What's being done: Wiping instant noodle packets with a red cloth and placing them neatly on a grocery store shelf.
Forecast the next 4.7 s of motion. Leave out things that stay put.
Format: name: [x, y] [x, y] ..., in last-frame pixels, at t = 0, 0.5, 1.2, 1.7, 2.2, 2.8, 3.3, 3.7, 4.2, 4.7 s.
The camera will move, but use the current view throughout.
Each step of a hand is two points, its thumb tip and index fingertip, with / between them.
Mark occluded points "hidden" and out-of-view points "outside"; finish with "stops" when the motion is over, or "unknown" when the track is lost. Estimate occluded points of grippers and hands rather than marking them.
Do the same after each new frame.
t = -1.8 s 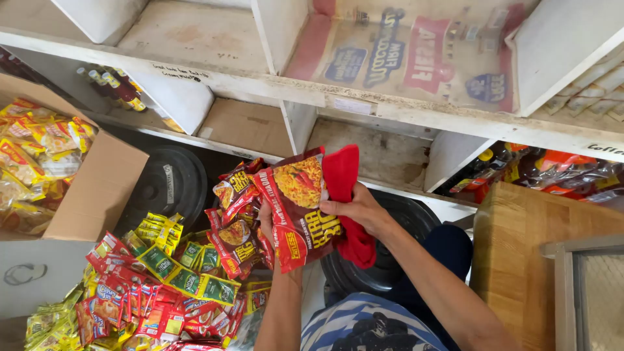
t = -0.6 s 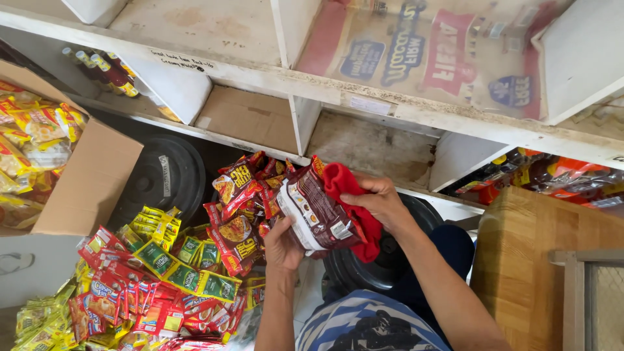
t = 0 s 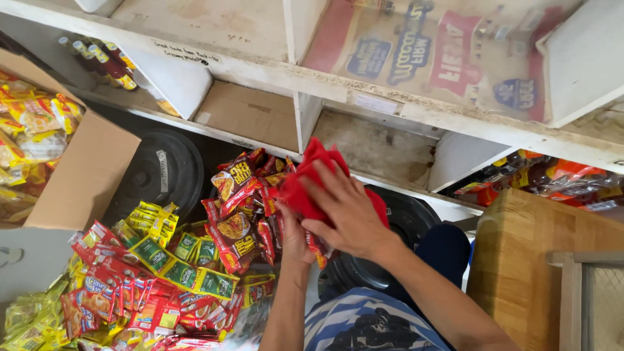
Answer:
red cloth: [320, 187] [327, 208] [352, 181] [358, 178] [367, 171] [394, 172] [408, 151] [381, 204] [420, 176] [425, 200]
red and brown Xtra Big noodle packet: [310, 226] [319, 190] [330, 219] [336, 219] [339, 222] [355, 216] [366, 204] [359, 181] [370, 172] [379, 169]
left hand: [273, 199]/[309, 185] [287, 198]/[319, 187] [303, 195]/[332, 188] [306, 191]/[338, 186] [308, 194]/[338, 194] [331, 196]/[350, 193] [346, 179]/[377, 185] [332, 174]/[343, 175] [369, 183]/[374, 173] [379, 176]/[374, 163]
right hand: [302, 223]/[302, 180] [317, 244]/[307, 213] [335, 190]/[338, 177] [339, 185]/[344, 184] [357, 178]/[357, 175] [389, 167]/[387, 161] [404, 151]/[401, 146] [365, 228]/[364, 207] [409, 182]/[431, 164] [418, 194]/[419, 179]

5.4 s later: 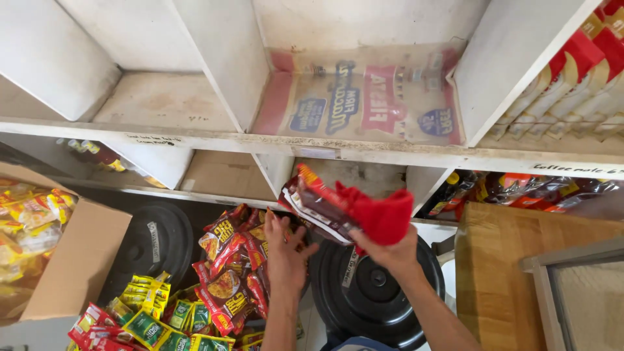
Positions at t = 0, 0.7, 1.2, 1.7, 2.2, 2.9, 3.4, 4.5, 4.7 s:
red cloth: [378, 213] [365, 236] [374, 202] [321, 216] [334, 242] [373, 230] [430, 201] [337, 157] [370, 162]
red and brown Xtra Big noodle packet: [320, 207] [322, 266] [333, 268] [297, 240] [280, 215] [319, 193] [324, 189] [341, 215] [330, 203]
left hand: [273, 224]/[270, 211] [264, 266]/[311, 231] [265, 269]/[300, 238] [247, 239]/[287, 219] [223, 207]/[257, 199] [334, 238]/[324, 212] [338, 228]/[325, 207] [348, 251]/[327, 198] [333, 249]/[310, 198]
right hand: [358, 235]/[370, 216] [361, 293]/[347, 260] [370, 193]/[364, 191] [308, 238]/[304, 213] [323, 225]/[340, 203] [372, 217]/[387, 201] [446, 201]/[456, 182] [326, 163]/[329, 139] [359, 158]/[356, 144]

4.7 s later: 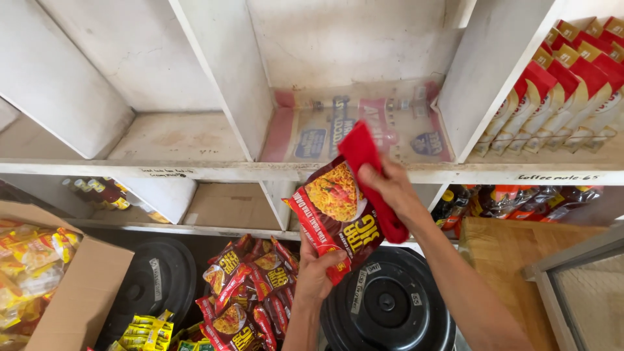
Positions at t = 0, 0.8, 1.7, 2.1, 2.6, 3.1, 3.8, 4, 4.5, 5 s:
red cloth: [371, 175] [396, 190] [339, 172] [338, 208] [325, 220] [353, 197] [343, 225] [383, 192] [332, 208] [397, 201]
red and brown Xtra Big noodle packet: [336, 216] [347, 220] [356, 224] [361, 196] [349, 209] [332, 213] [335, 200] [340, 211] [356, 196] [348, 222]
left hand: [343, 259]/[318, 213] [344, 260]/[333, 217] [346, 249]/[334, 215] [337, 249]/[330, 230] [317, 243]/[328, 223] [306, 218]/[331, 197] [293, 213]/[326, 199] [292, 212]/[325, 198] [299, 213]/[330, 197] [298, 211]/[328, 192]
right hand: [361, 172]/[357, 161] [374, 184]/[376, 173] [336, 189]/[336, 163] [329, 235]/[325, 206] [325, 266]/[320, 220] [341, 207]/[348, 170] [353, 257]/[346, 236] [388, 197]/[380, 174] [327, 243]/[325, 207] [383, 205]/[383, 171]

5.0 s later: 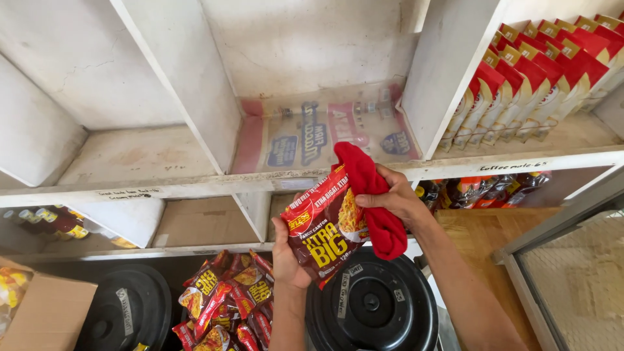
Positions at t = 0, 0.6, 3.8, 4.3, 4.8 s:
red cloth: [372, 198] [393, 159] hidden hidden [363, 154]
red and brown Xtra Big noodle packet: [327, 224] [314, 202] outside outside hidden
left hand: [275, 218]/[304, 195] [301, 227]/[290, 207] outside outside outside
right hand: [359, 203]/[356, 170] [391, 154]/[398, 130] unknown

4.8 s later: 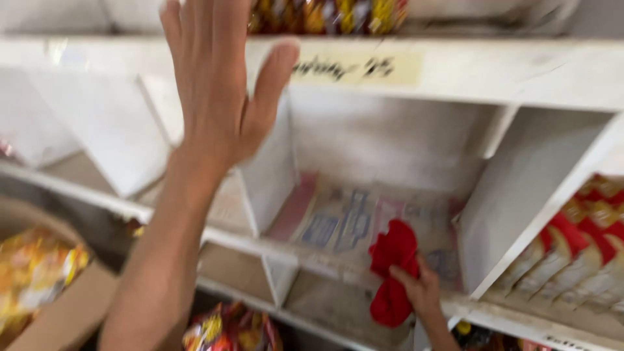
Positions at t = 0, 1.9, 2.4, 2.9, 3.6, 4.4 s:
red cloth: [393, 270] hidden hidden [378, 307] outside outside
left hand: [289, 53]/outside outside outside outside outside outside

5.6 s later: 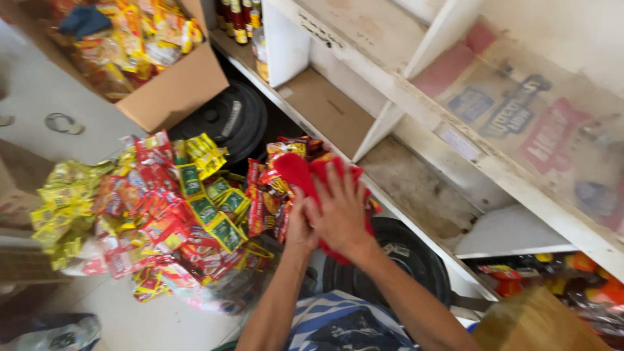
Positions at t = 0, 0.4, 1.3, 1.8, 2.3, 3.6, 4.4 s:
red cloth: [322, 190] [351, 204] [314, 225] [359, 207] [347, 200] [318, 229] [383, 222]
red and brown Xtra Big noodle packet: [317, 200] [304, 186] [298, 205] [316, 227] [319, 235] [324, 198] [340, 200]
left hand: [293, 190]/[308, 186] [265, 183]/[288, 170] [299, 209]/[288, 203] [277, 191]/[316, 184] [295, 218]/[308, 208] [286, 194]/[309, 180] [312, 198]/[314, 184]
right hand: [306, 202]/[314, 178] [356, 207]/[366, 187] [313, 242]/[321, 227] [339, 218]/[350, 202] [341, 186]/[342, 193] [317, 253]/[307, 236] [372, 212]/[384, 202]

